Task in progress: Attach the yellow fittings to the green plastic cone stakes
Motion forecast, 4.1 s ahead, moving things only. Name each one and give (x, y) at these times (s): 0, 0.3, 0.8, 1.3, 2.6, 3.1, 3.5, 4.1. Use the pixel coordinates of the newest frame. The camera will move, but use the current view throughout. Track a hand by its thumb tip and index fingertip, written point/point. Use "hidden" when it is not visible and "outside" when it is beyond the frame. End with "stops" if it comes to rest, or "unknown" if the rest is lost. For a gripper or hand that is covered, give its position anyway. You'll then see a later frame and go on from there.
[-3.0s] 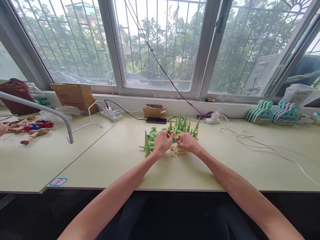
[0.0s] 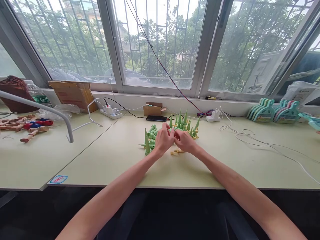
left hand: (173, 129)/(170, 130) (173, 129)/(171, 133) (172, 128)/(171, 134) (170, 126)/(168, 124) (177, 140)/(178, 136) (176, 141)/(178, 138) (177, 138)/(176, 138) (178, 131)/(174, 133)
right hand: (173, 137)/(176, 140) (174, 132)/(173, 134) (174, 130)/(173, 133) (176, 129)/(176, 132) (177, 129)/(177, 134) (177, 130)/(178, 134) (177, 129)/(177, 133) (178, 128)/(177, 131)

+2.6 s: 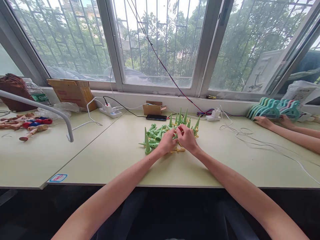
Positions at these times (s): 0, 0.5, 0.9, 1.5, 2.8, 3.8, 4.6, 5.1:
green plastic cone stake: hidden hidden hidden (172, 127) (166, 123) (169, 125) stops
left hand: (177, 139)/(178, 135) (176, 140)/(178, 137) (176, 137)/(176, 137) (178, 130)/(174, 132) (174, 125)/(171, 128) (175, 126)/(170, 132) (176, 125)/(173, 130) (177, 126)/(174, 131)

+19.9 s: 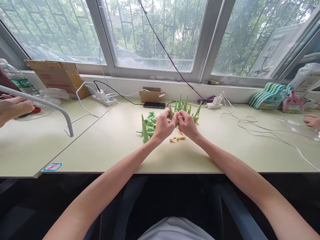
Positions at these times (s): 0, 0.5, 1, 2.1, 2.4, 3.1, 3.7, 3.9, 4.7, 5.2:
green plastic cone stake: (171, 113) (172, 113) (172, 113) (172, 115) (172, 116) (172, 117) (172, 117) (172, 117) (175, 118) (168, 113)
left hand: (176, 115)/(175, 118) (176, 115)/(176, 118) (177, 116)/(175, 120) (176, 118)/(175, 121) (176, 119)/(176, 122) (176, 120)/(176, 122) (176, 120)/(176, 123) (176, 121)/(174, 124) (177, 121)/(177, 125) (173, 114)/(173, 117)
right hand: (176, 113)/(178, 119) (176, 114)/(178, 120) (176, 114)/(178, 120) (175, 116)/(178, 122) (175, 117)/(178, 122) (175, 118)/(178, 123) (175, 118)/(178, 123) (176, 119)/(179, 124) (177, 120)/(179, 124) (175, 114)/(177, 119)

